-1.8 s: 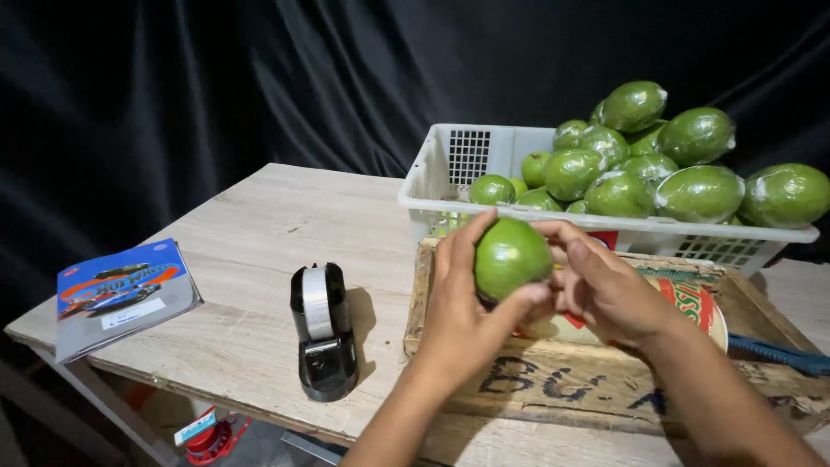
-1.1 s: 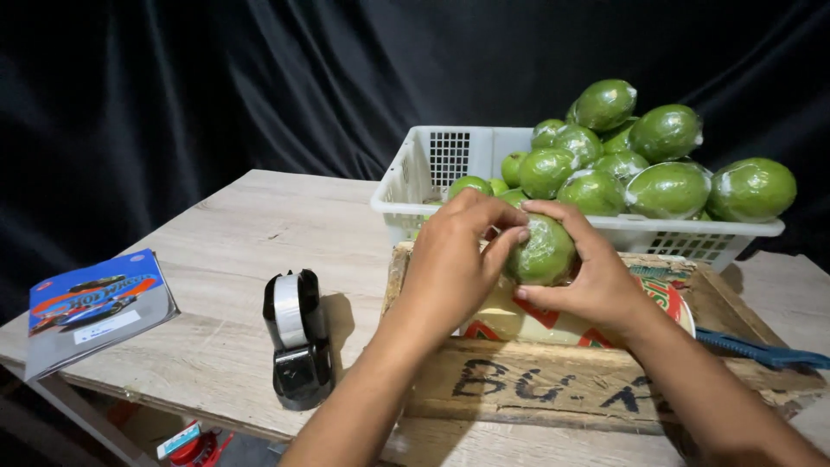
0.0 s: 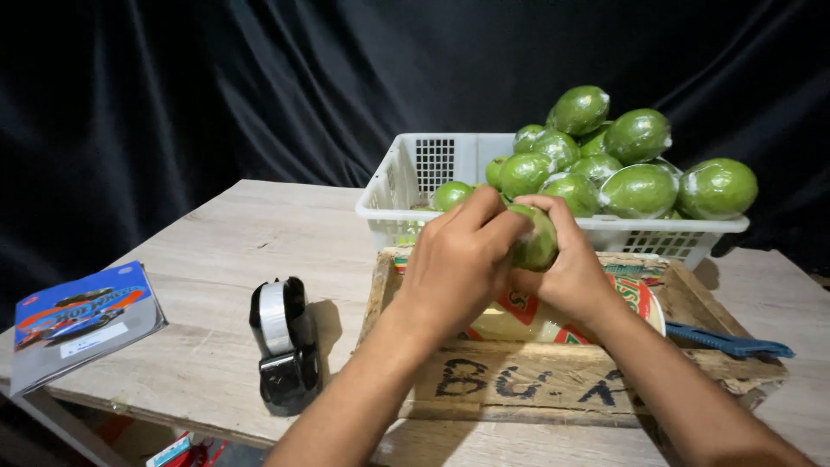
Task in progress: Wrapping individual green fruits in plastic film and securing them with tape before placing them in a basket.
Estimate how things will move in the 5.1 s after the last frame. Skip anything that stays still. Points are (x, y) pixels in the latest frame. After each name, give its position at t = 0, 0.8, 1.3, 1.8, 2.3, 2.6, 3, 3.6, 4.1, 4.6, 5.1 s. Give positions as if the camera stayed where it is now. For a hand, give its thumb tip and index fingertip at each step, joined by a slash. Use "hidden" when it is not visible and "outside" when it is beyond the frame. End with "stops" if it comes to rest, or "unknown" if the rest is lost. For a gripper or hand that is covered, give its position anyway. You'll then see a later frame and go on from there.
oval green fruit: (529, 239) (520, 241) (519, 249) (518, 246) (531, 241) (528, 231) (543, 237) (530, 231) (539, 222) (539, 227) (544, 215)
left hand: (509, 222)/(518, 231) (505, 190)/(530, 184) (496, 228)/(484, 233) (501, 193)/(502, 191) (501, 185)/(511, 193) (475, 195)/(487, 199) (493, 193)/(513, 187) (498, 194)/(511, 181) (518, 177)/(522, 166) (524, 191)/(527, 178) (526, 226)/(525, 217)
right hand: (499, 279)/(517, 203) (499, 283)/(515, 208) (503, 288)/(504, 218) (512, 282)/(508, 223) (616, 208)/(499, 221) (508, 270)/(529, 197) (598, 212)/(520, 210) (527, 248)/(526, 202) (578, 218)/(550, 196) (557, 235)/(548, 193) (546, 233)/(570, 180)

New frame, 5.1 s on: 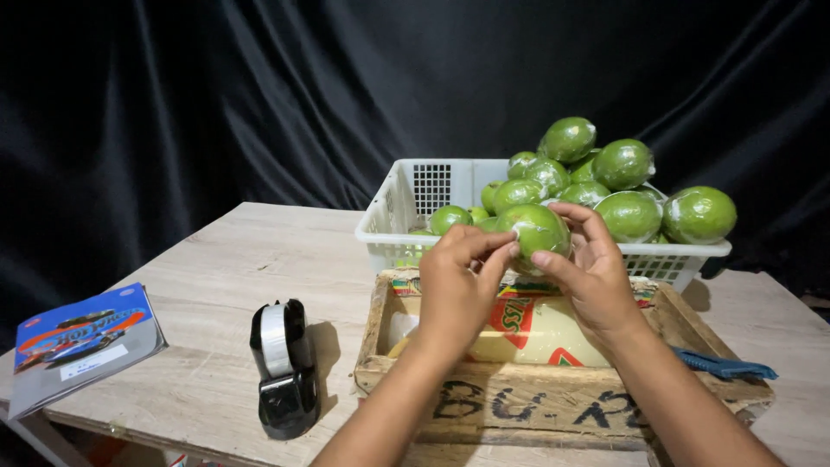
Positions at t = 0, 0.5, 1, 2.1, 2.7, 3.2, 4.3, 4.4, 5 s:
oval green fruit: (532, 237) (434, 278) (170, 282) (243, 269) (248, 271) (259, 260) (453, 342) (454, 343) (456, 348)
left hand: (514, 248)/(513, 239) (419, 301)/(429, 274) (151, 311)/(176, 282) (251, 275)/(231, 269) (256, 277)/(236, 270) (272, 278)/(218, 251) (471, 366)/(463, 300) (468, 365)/(463, 301) (450, 368)/(457, 302)
right hand: (533, 255)/(555, 204) (451, 297)/(444, 244) (287, 342)/(294, 340) (299, 408)/(301, 400) (324, 440)/(316, 451) (381, 443)/(361, 419) (482, 373)/(460, 317) (481, 374)/(462, 318) (494, 352)/(463, 303)

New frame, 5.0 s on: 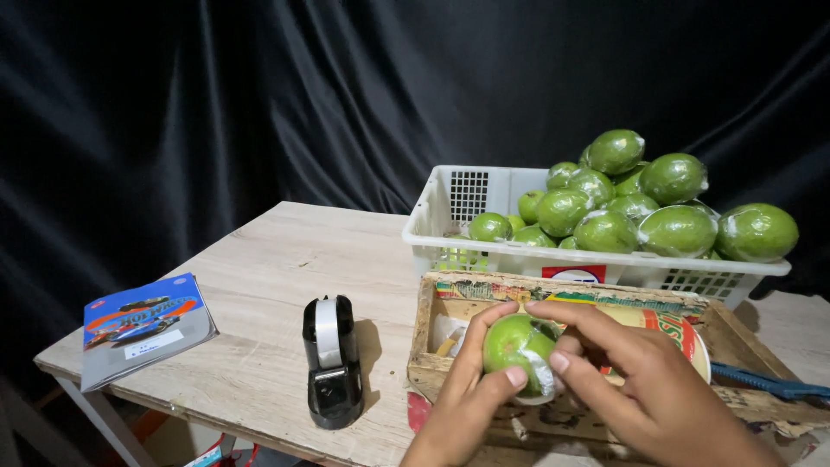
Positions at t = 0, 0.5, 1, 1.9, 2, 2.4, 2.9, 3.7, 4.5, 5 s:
oval green fruit: (523, 354) (522, 354) (525, 355) (531, 366) (535, 367) (525, 359) (526, 353) (539, 371) (627, 162) (619, 176)
left hand: (519, 372)/(520, 309) (531, 369)/(517, 310) (531, 370)/(519, 312) (537, 380)/(524, 316) (535, 378)/(527, 317) (506, 366)/(516, 314) (541, 374)/(515, 310) (552, 411)/(532, 316) (650, 182)/(609, 144) (634, 189)/(595, 163)
right hand: (563, 360)/(530, 311) (547, 383)/(528, 314) (548, 383)/(537, 314) (573, 316)/(541, 299) (587, 313)/(546, 299) (576, 326)/(552, 298) (559, 370)/(543, 300) (592, 340)/(556, 307) (599, 367)/(584, 346) unknown

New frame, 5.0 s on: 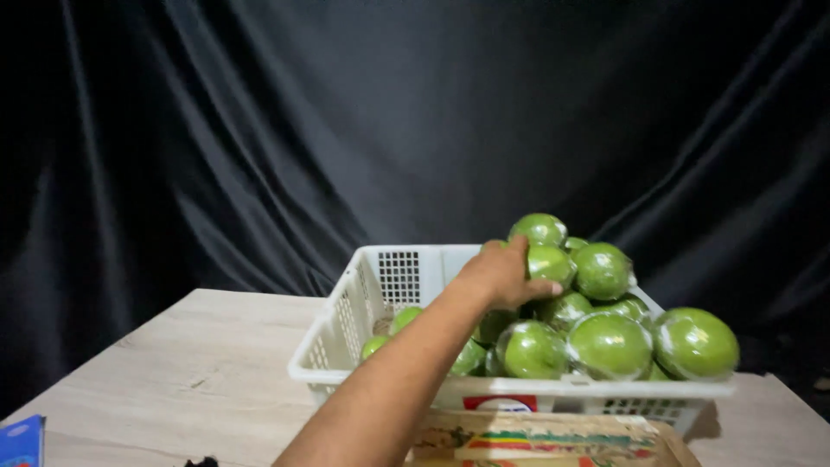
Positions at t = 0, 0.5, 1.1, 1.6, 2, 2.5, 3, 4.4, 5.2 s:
oval green fruit: hidden hidden hidden hidden hidden hidden hidden (645, 441) outside
left hand: (562, 285)/(521, 249) (417, 298)/(410, 282) (355, 319)/(370, 308) (350, 312)/(365, 294) (355, 314)/(367, 309) (347, 301)/(358, 293) (345, 309)/(361, 295) outside outside

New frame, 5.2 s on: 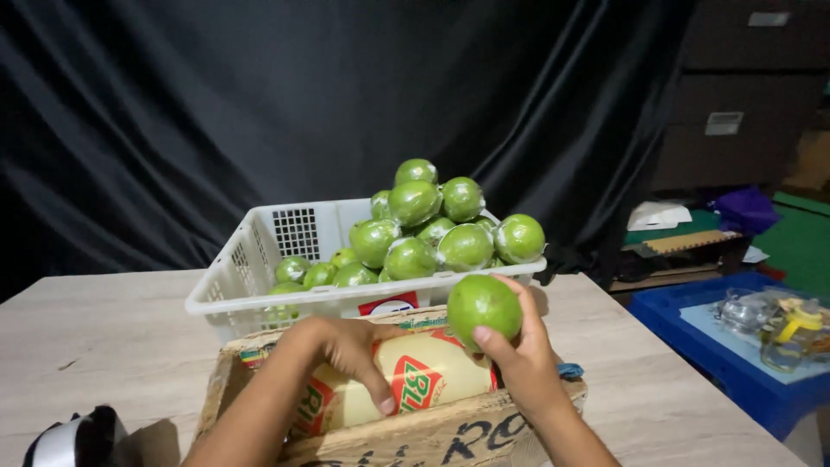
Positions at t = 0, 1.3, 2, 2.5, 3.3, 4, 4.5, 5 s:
oval green fruit: (484, 311) (476, 342) (479, 335) (475, 281) (492, 258) (414, 361) stops
roll of plastic film: (399, 381) (399, 387) (386, 382) (379, 387) (395, 391) (350, 398) (303, 405) (337, 407)
left hand: (388, 409)/(416, 347) (454, 293)/(452, 305) (330, 362)/(332, 375) (309, 273)/(307, 286) (440, 284)/(449, 284) (435, 237)/(439, 253) (491, 331)/(496, 320) (456, 417)/(469, 397)
right hand: (477, 328)/(489, 279) (485, 344)/(464, 307) (487, 335)/(467, 305) (487, 286)/(460, 254) (518, 256)/(468, 230) (429, 344)/(405, 349) (459, 317)/(418, 341) (436, 334)/(414, 346)

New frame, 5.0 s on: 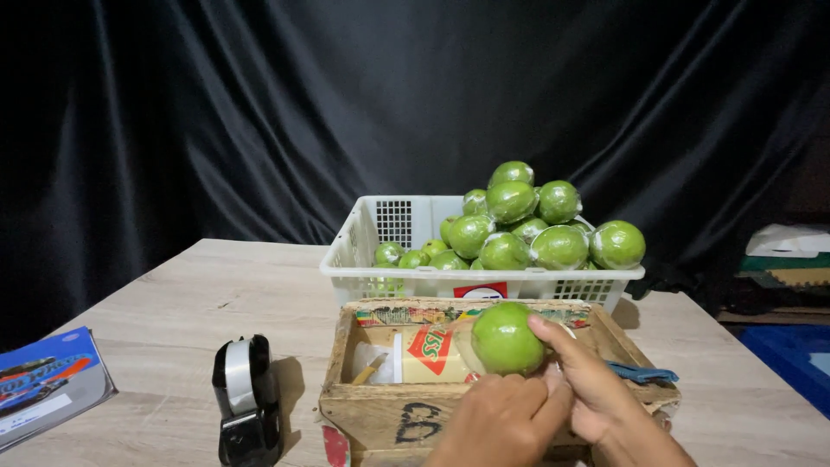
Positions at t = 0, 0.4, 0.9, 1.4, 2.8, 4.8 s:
oval green fruit: (508, 339) (510, 331) (506, 347) (499, 329) (508, 381) hidden
blue utility knife: (642, 374) (642, 374) (642, 374) (642, 374) (642, 374) (486, 364)
left hand: (548, 389)/(562, 373) (507, 378)/(518, 407) (494, 318)/(517, 360) (509, 337)/(499, 318) (496, 350)/(520, 368) unknown
right hand: (531, 319)/(507, 328) (533, 325)/(519, 315) (514, 373)/(525, 325) (584, 378)/(556, 370) (525, 427)/(535, 358) (523, 377)/(511, 364)

